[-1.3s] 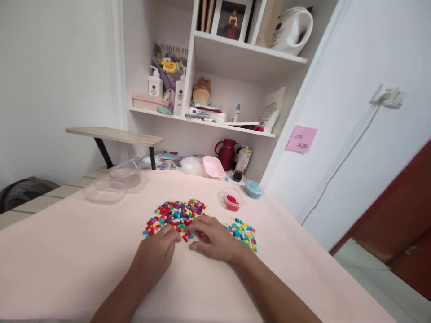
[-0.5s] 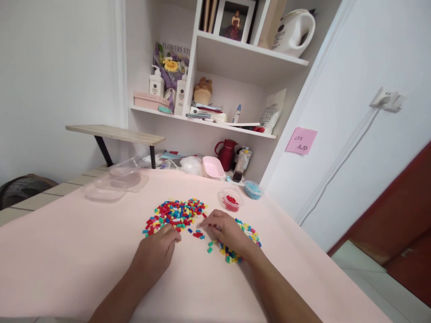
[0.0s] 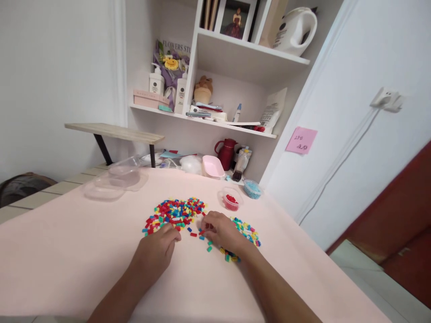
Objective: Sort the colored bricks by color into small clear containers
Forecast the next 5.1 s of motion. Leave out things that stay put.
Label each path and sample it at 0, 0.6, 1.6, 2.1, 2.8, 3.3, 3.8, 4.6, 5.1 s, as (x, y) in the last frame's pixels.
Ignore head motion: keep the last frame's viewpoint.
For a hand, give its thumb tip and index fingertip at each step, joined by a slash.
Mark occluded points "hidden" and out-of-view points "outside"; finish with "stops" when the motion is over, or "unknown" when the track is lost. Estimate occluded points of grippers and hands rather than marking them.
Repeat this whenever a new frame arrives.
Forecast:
small red brick: (205, 225) (239, 201) hidden hidden hidden hidden hidden hidden hidden
small red brick: (193, 234) (193, 234) (215, 209) (234, 196) hidden hidden hidden hidden hidden
small red brick: hidden hidden hidden hidden (206, 217) (208, 219) (209, 218) (234, 188) hidden
right hand: (207, 235)/(202, 232) (243, 195)/(242, 193) (217, 210)/(217, 213) (236, 197)/(236, 187) (212, 215)/(205, 214) (211, 223)/(208, 222) (210, 223)/(209, 221) (235, 189)/(230, 186) (204, 227)/(196, 222)

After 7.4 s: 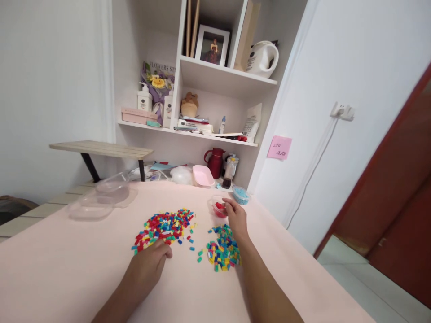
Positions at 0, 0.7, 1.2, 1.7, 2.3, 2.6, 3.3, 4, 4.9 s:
pile of blue, green and yellow bricks: (223, 249) (223, 249) (223, 249) (223, 249) (220, 244) (210, 240) (200, 234) (204, 225) (206, 230)
small red brick: (189, 237) (189, 238) (223, 203) hidden hidden hidden hidden hidden hidden
right hand: (226, 204)/(221, 202) (194, 240)/(189, 240) (224, 203)/(222, 201) (231, 223)/(226, 209) (226, 251)/(226, 224) (214, 233)/(211, 219) (204, 241)/(200, 221) (198, 229)/(195, 232) (189, 243)/(181, 242)

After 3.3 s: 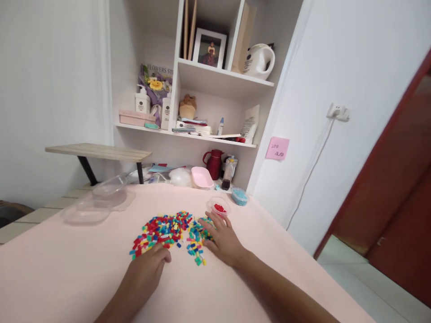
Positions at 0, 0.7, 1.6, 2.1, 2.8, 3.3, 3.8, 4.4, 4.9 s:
pile of blue, green and yellow bricks: (199, 238) (202, 228) (206, 233) stops
small red brick: hidden hidden (180, 243) (182, 244) (188, 245) (224, 202) hidden hidden hidden
small red brick: hidden hidden hidden hidden (181, 245) (181, 245) (181, 245) (181, 246) (222, 204)
right hand: (203, 244)/(199, 224) (198, 232)/(194, 235) (188, 247)/(180, 246) (192, 249)/(182, 246) (192, 249)/(187, 250) (226, 200)/(223, 197) (188, 237)/(186, 238) (185, 248)/(181, 249) (223, 205)/(221, 205)

